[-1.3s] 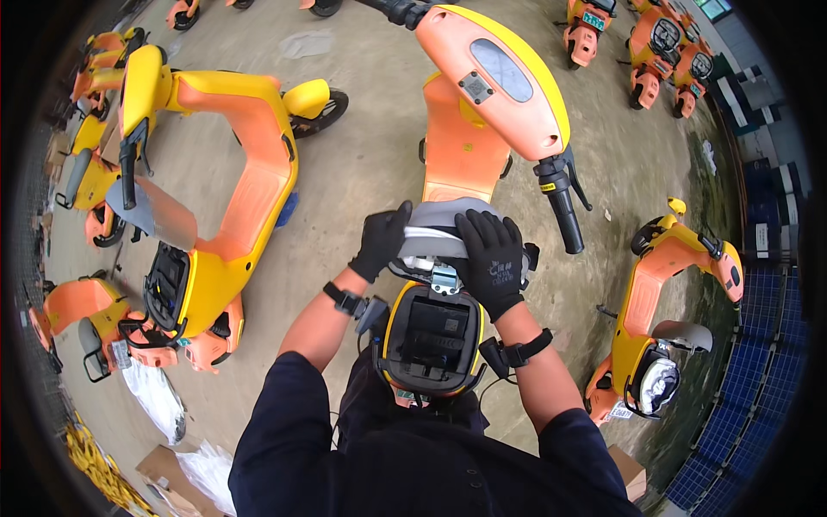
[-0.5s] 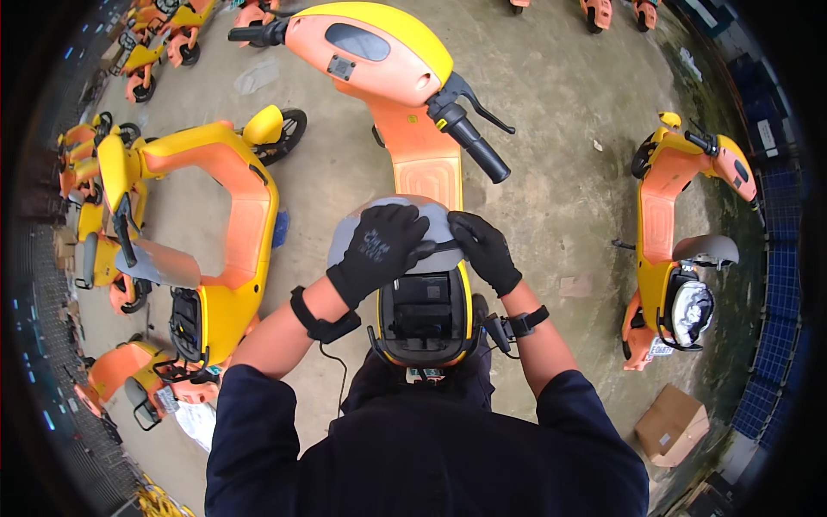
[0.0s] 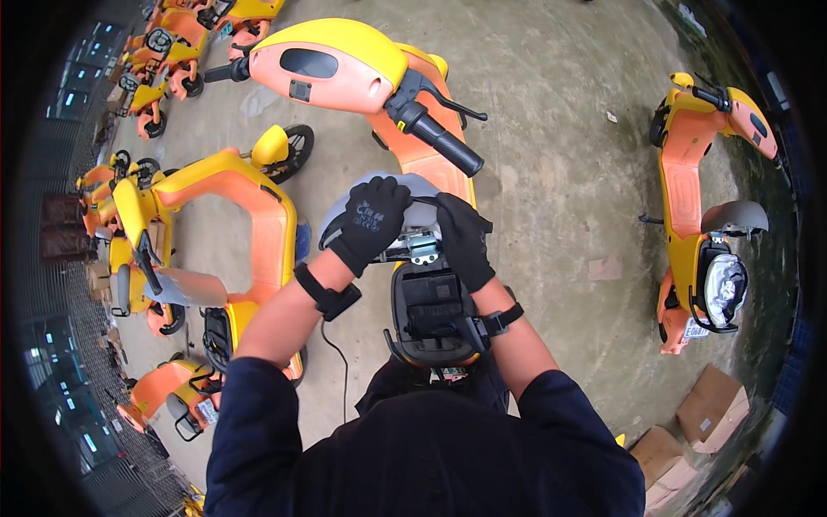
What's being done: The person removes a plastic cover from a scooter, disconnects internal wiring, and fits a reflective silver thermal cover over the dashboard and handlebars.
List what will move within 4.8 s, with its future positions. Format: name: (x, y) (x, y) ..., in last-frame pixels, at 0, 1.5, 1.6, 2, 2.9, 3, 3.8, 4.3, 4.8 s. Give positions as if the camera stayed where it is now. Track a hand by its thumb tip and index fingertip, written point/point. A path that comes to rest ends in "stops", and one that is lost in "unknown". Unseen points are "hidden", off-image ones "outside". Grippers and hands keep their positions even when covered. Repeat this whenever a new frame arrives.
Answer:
grey and silver seat cover: (394, 196) (388, 215) (386, 211) (383, 203) (378, 203) (374, 203) (395, 205) (402, 200) (396, 205)
hinged scooter seat: (401, 222) (390, 236) (390, 233) (389, 230) (384, 222) (381, 224) (404, 226) (407, 222) (400, 226)
left hand: (403, 208)/(404, 201) (361, 260)/(352, 226) (359, 251)/(350, 219) (357, 228)/(361, 208) (372, 214)/(369, 227) (369, 216)/(363, 223) (402, 230)/(410, 195) (401, 224)/(405, 184) (396, 231)/(402, 190)
right hand: (442, 215)/(443, 198) (440, 242)/(453, 237) (437, 235)/(452, 231) (424, 242)/(430, 200) (391, 212)/(396, 187) (391, 211)/(396, 185) (465, 228)/(473, 226) (441, 230)/(464, 220) (452, 250)/(465, 249)

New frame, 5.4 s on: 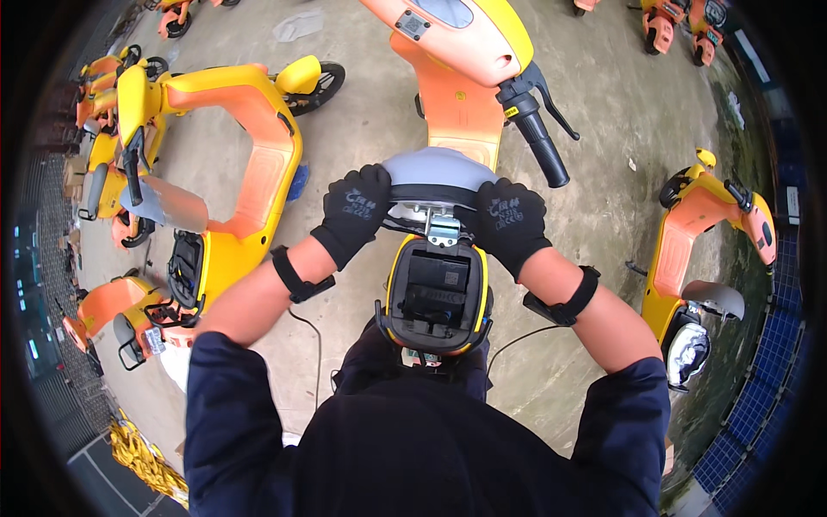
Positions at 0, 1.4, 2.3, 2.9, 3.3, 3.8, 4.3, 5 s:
grey and silver seat cover: (435, 173) (441, 196) (420, 192) (430, 183) (431, 194) (449, 194) (447, 191) (437, 172)
hinged scooter seat: (433, 200) (435, 216) (418, 208) (430, 207) (430, 209) (444, 207) (445, 209) (436, 199)
left hand: (376, 216)/(375, 175) (424, 230)/(428, 178) (380, 186)/(381, 197) (412, 228)/(396, 180) (452, 236)/(468, 226) (450, 227)/(459, 175) (422, 219)/(445, 183) (404, 192)/(409, 148)
right hand: (462, 212)/(489, 207) (463, 251)/(472, 247) (463, 189)/(471, 176) (468, 219)/(486, 178) (487, 233)/(501, 205) (494, 244)/(504, 238) (477, 258)/(482, 250) (477, 205)/(491, 160)

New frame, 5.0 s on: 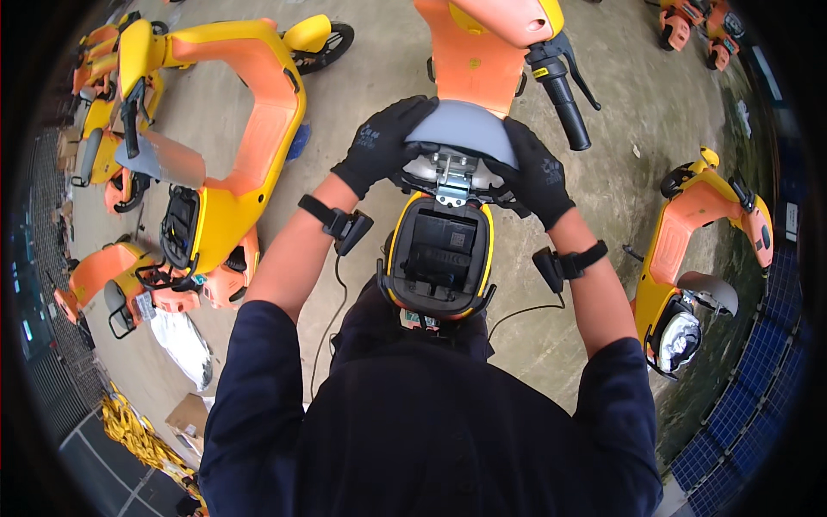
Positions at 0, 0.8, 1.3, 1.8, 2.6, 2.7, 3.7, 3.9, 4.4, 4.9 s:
grey and silver seat cover: (455, 129) (459, 138) (453, 152) (448, 166) (441, 175) (443, 169) (443, 253) (442, 254) (445, 254) (448, 258)
hinged scooter seat: (452, 155) (452, 161) (452, 161) (452, 161) (441, 175) (443, 172) (444, 251) stops
left hand: (419, 147)/(429, 103) (421, 181)/(408, 181) (401, 188)/(400, 197) (407, 197)/(407, 206) (402, 205)/(404, 195) (401, 208)/(404, 203) (388, 259)/(389, 251) (391, 254)/(384, 243) (417, 234)/(399, 215) (407, 204)/(403, 207)
right hand: (493, 166)/(510, 122) (511, 191)/(517, 207) (484, 208)/(493, 213) (480, 217)/(482, 215) (491, 225)/(495, 218) (494, 226)/(497, 220) (486, 284)/(495, 279) (472, 278)/(500, 258) (440, 277)/(457, 242) (496, 232)/(508, 218)

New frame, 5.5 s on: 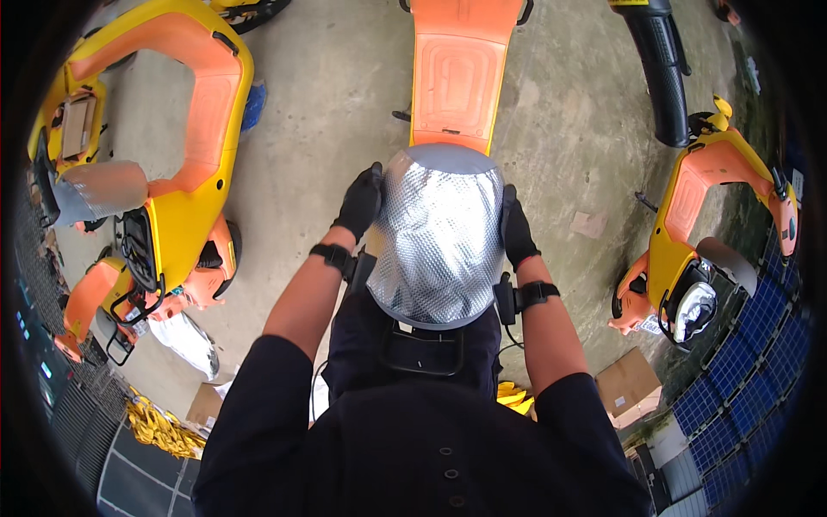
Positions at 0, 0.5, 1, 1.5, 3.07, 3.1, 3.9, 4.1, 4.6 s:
grey and silver seat cover: (439, 235) (444, 236) (432, 237) (438, 236) (441, 112) (443, 107) (443, 143) (442, 118) (435, 124)
hinged scooter seat: (439, 238) (439, 238) (439, 238) (443, 243) (441, 125) (444, 119) (443, 146) (443, 127) (438, 134)
left hand: (385, 169)/(387, 173) (409, 160)/(402, 144) (357, 208)/(363, 207) (361, 231)/(369, 224) (387, 162)/(386, 156) (389, 163)/(390, 156) (392, 198)/(392, 184) (398, 203)/(397, 188) (404, 161)/(402, 152)
right hand: (508, 196)/(504, 191) (490, 194)/(505, 180) (500, 240)/(497, 231) (509, 253)/(503, 243) (484, 186)/(479, 171) (485, 189)/(481, 175) (495, 192)/(492, 173) (488, 211)/(486, 197) (478, 183)/(475, 177)

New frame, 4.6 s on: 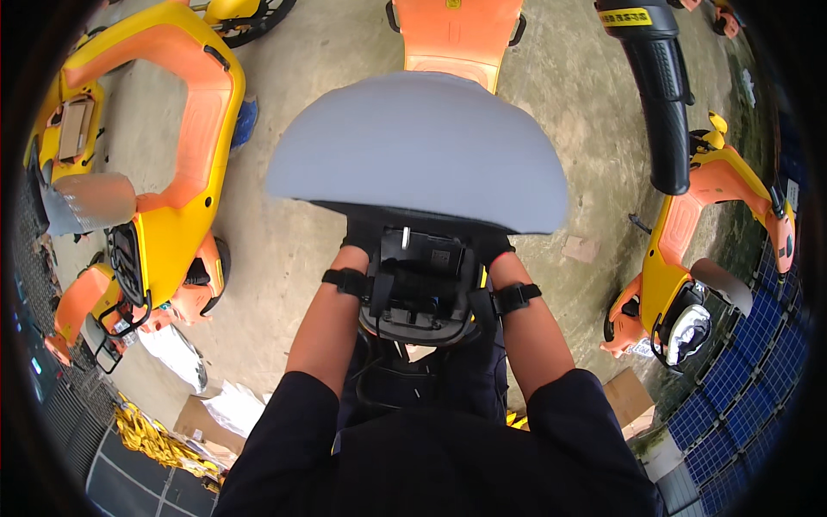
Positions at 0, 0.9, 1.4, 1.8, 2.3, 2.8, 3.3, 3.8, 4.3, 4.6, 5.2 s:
grey and silver seat cover: (417, 149) (418, 147) (417, 147) (427, 128) (428, 173) (468, 187) (482, 121) (469, 136) (464, 189) (476, 186) (469, 115)
hinged scooter seat: (417, 162) (417, 161) (417, 160) (428, 151) (429, 183) (468, 198) (481, 158) (466, 157) (463, 198) (474, 196) (471, 158)
left hand: (384, 188)/(382, 179) (389, 181)/(390, 179) (411, 219)/(412, 230) (480, 201)/(487, 215) (482, 220)/(490, 229) (483, 229)/(487, 231) (381, 192)/(376, 194) (367, 196)/(366, 196) (364, 213)/(364, 199) (382, 229)/(379, 212) (386, 196)/(371, 192)
right hand: (460, 210)/(458, 204) (454, 224)/(455, 209) (478, 226)/(482, 206) (486, 213)/(487, 216) (502, 234)/(500, 222) (534, 233)/(533, 220) (381, 226)/(379, 190) (377, 209)/(369, 201) (371, 220)/(373, 200) (372, 223)/(377, 202) (378, 210)/(378, 184)

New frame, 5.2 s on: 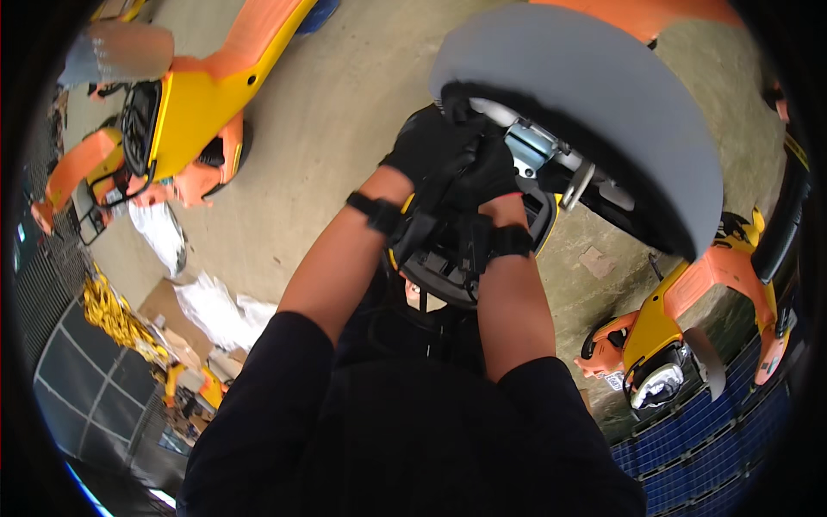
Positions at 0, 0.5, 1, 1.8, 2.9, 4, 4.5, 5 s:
grey and silver seat cover: (588, 103) (596, 107) (585, 112) (540, 118) (478, 226) (486, 200) (558, 74) (574, 76)
hinged scooter seat: (571, 142) (581, 142) (572, 136) (572, 155) (483, 229) (499, 221) (563, 126) (563, 126)
left hand: (480, 139)/(461, 128) (473, 133)/(462, 137) (475, 147)/(460, 148) (366, 46)/(386, 37) (469, 145)/(465, 122) (407, 127)/(426, 107) (420, 122)/(409, 93) (486, 129)/(494, 141)
right hand: (461, 148)/(470, 122) (456, 141)/(461, 136) (450, 154)/(466, 128) (614, 248)/(647, 186) (545, 203)/(567, 195) (585, 242)/(590, 210) (580, 206)/(578, 191) (581, 159)/(567, 157)

